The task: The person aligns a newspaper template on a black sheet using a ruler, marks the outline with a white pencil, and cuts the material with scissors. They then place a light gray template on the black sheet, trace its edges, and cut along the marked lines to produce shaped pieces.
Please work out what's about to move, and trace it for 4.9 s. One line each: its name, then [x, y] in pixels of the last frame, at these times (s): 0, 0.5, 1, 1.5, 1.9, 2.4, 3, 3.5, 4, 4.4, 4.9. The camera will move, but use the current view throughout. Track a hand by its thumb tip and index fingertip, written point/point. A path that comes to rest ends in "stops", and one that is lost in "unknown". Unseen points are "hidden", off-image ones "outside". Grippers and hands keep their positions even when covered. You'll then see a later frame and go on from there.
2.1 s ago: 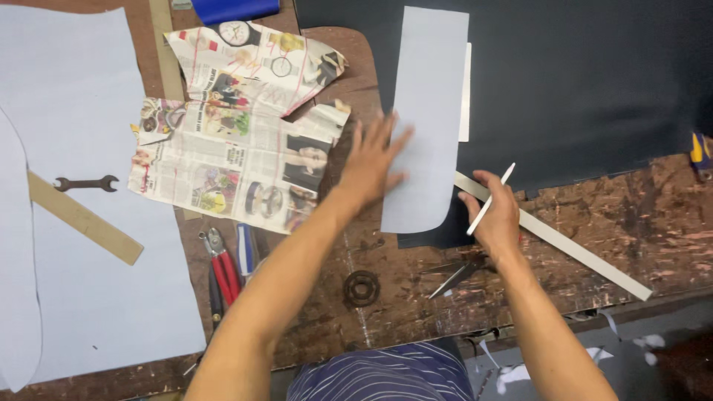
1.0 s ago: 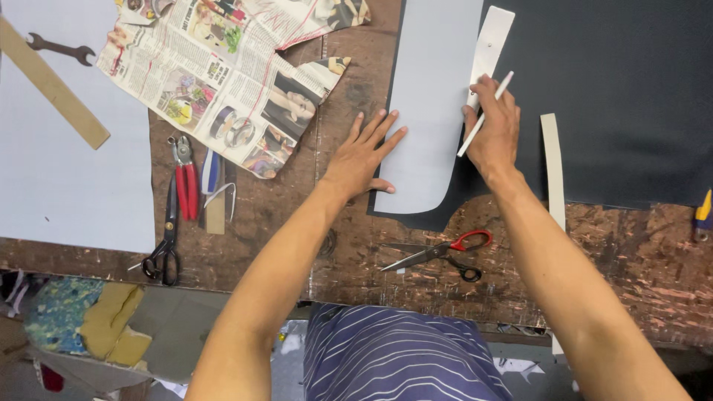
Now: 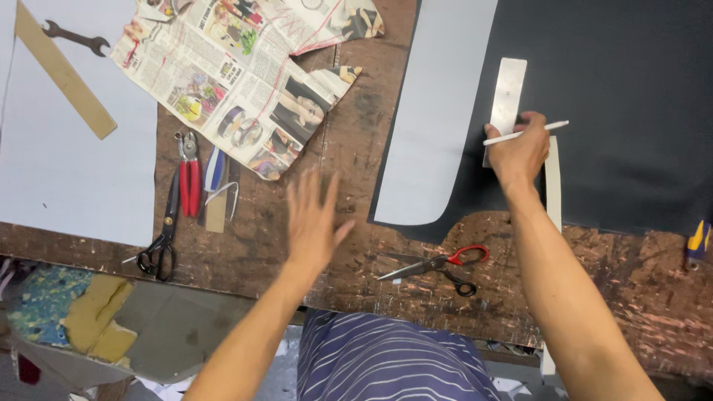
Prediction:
white pencil: [526, 133] [489, 73] [549, 81] [536, 94] stops
flat metal plate: [505, 111] [467, 61] [461, 90] stops
dark round ball bearing: [328, 238] [337, 227] [413, 165] stops
scissors with red and black handles: [438, 263] [438, 263] [438, 263] [441, 268] [445, 287] [361, 288] [362, 273] [362, 271] [366, 256] [367, 243] [372, 226]
left hand: [355, 223]/[336, 173] [350, 242]/[335, 203] [411, 188]/[401, 144] [379, 211]/[372, 199] [371, 223]/[368, 223] [367, 225]/[367, 228] stops
right hand: [487, 130]/[524, 115] [449, 78]/[483, 63] [560, 114]/[562, 76] [458, 306]/[456, 275] [437, 324]/[453, 295] [339, 328]/[347, 310] [334, 302]/[345, 291] [335, 297]/[345, 291] [338, 283]/[349, 277] [340, 270]/[349, 265] [345, 252]/[353, 245]

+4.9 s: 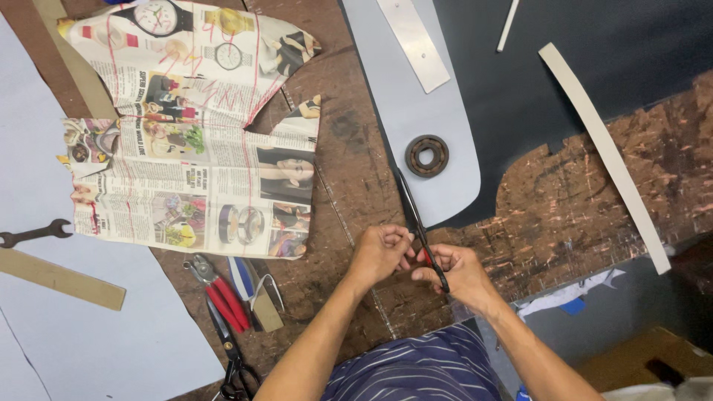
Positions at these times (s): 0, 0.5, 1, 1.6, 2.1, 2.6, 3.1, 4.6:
scissors with red and black handles: [422, 232] [415, 209] [410, 190] [400, 167] [389, 134] [375, 96] [359, 60] [385, 271]
thin black offcut strip: hidden hidden [402, 175] [397, 163] [397, 152] [399, 158] [395, 135] [342, 121]
left hand: [411, 237]/[412, 240] [414, 239]/[416, 242] [413, 241]/[419, 241] [414, 240]/[417, 242] [415, 240]/[417, 243] [414, 242]/[417, 245] [414, 242]/[417, 242] [427, 205]/[462, 174]
right hand: [413, 273]/[415, 260] [409, 252]/[412, 239] [404, 232]/[409, 223] [392, 206]/[399, 201] [380, 172]/[389, 172] [367, 138]/[378, 140] [353, 98]/[366, 103] [354, 284]/[356, 281]

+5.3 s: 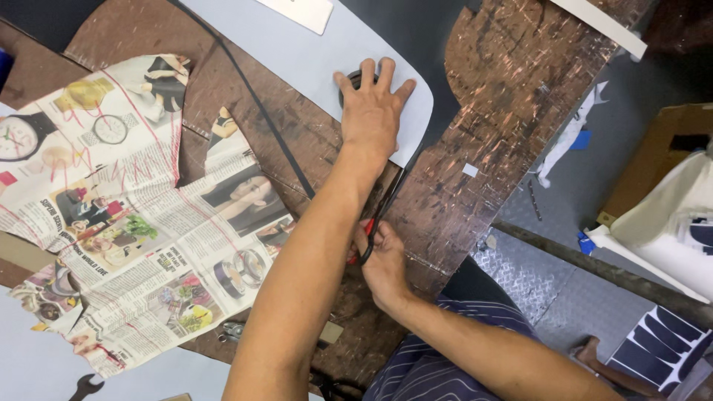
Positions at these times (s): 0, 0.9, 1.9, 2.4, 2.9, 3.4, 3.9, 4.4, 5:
scissors with red and black handles: [381, 207] [381, 208] [387, 199] [392, 194] [406, 181] [417, 175] [434, 170] [453, 160] [468, 147]
left hand: [390, 146]/[412, 80] [390, 149]/[411, 79] [389, 151]/[411, 80] [390, 153]/[412, 81] [388, 152]/[411, 80] [391, 151]/[414, 81] [391, 135]/[423, 88] [390, 118]/[418, 77] [383, 124]/[408, 59]
right hand: [356, 226]/[355, 226] [351, 227]/[352, 230] [357, 222]/[360, 225] [362, 217]/[363, 219] [374, 209]/[379, 213] [390, 204]/[395, 206] [414, 207]/[420, 206] [442, 201]/[451, 197] [469, 188]/[475, 180]

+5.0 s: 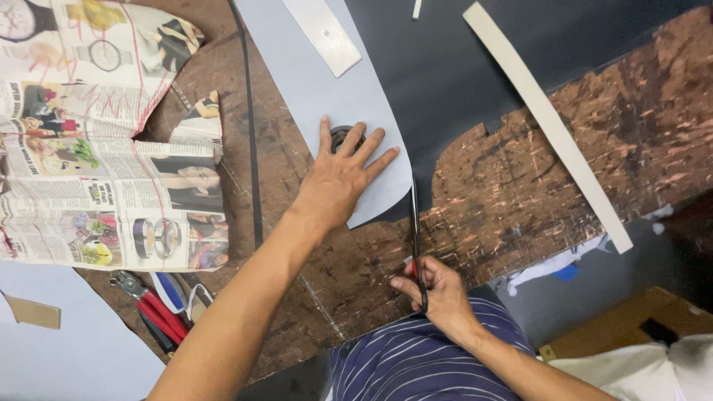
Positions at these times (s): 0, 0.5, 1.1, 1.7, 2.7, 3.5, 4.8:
flat metal plate: [319, 28] [319, 28] [319, 28] [319, 28] [319, 28] [311, 30] [302, 10]
scissors with red and black handles: [417, 245] [426, 232] [431, 207] [424, 179] [407, 137] [385, 89] outside
left hand: [349, 186]/[399, 146] [376, 188]/[380, 118] [376, 185]/[351, 132] [376, 187]/[350, 136] [343, 31]/outside outside outside
right hand: [394, 282]/[406, 277] [409, 273]/[420, 264] [419, 252]/[427, 241] [413, 224]/[423, 212] [397, 184]/[410, 173] [376, 140]/[390, 130] [327, 33]/[346, 34]

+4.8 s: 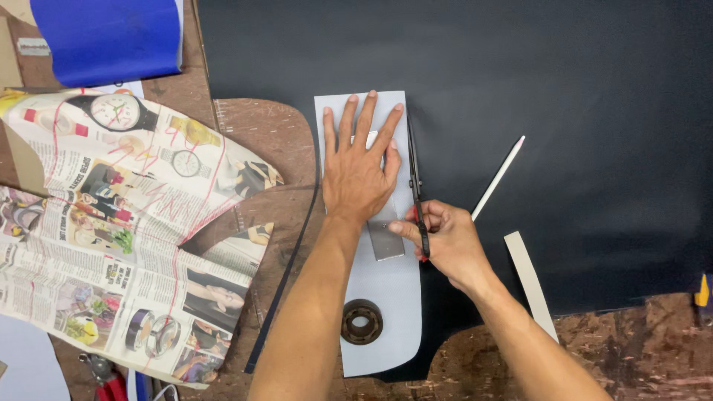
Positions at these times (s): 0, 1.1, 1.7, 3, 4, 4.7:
white pencil: [497, 180] [497, 180] [497, 180] [497, 180] [497, 180] [473, 147]
scissors with red and black handles: [414, 185] [480, 116] [480, 90] [372, 82] [641, 235] [631, 257]
thin black offcut strip: [286, 274] [286, 274] [286, 274] [286, 274] outside outside
left hand: [391, 145]/[400, 105] [393, 151]/[401, 111] [393, 152]/[403, 112] [396, 146]/[387, 120] outside/[329, 381] [397, 384]/[390, 365]
right hand: [392, 224]/[405, 222] [503, 156]/[497, 147] [521, 124]/[505, 112] [411, 126]/[406, 107] [592, 266]/[619, 246] [451, 191]/[475, 163]

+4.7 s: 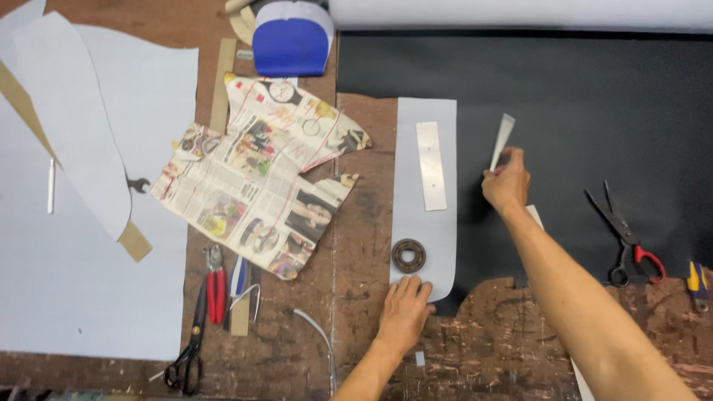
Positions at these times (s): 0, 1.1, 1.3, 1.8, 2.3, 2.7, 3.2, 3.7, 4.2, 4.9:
white pencil: [501, 143] [437, 234] [456, 227] [484, 194] [499, 203] [522, 186] [495, 150] [470, 153] [468, 143] [463, 140]
flat metal plate: [431, 166] [432, 206] stops
left hand: [433, 308]/[429, 288] [421, 121]/[422, 102] [421, 122]/[424, 104] [414, 116]/[425, 95] [419, 111]/[433, 95] [415, 123]/[423, 115] [425, 175]/[427, 164] [426, 188]/[428, 177] [437, 183]/[437, 155] [437, 191]/[438, 153]
right hand: [485, 173]/[503, 155] [430, 250]/[449, 244] [465, 246]/[463, 245] [483, 213]/[480, 196] [501, 218]/[495, 202] [515, 202]/[518, 182] [488, 146]/[475, 134] [451, 150]/[445, 139] [447, 144]/[442, 136] [444, 142]/[440, 139]

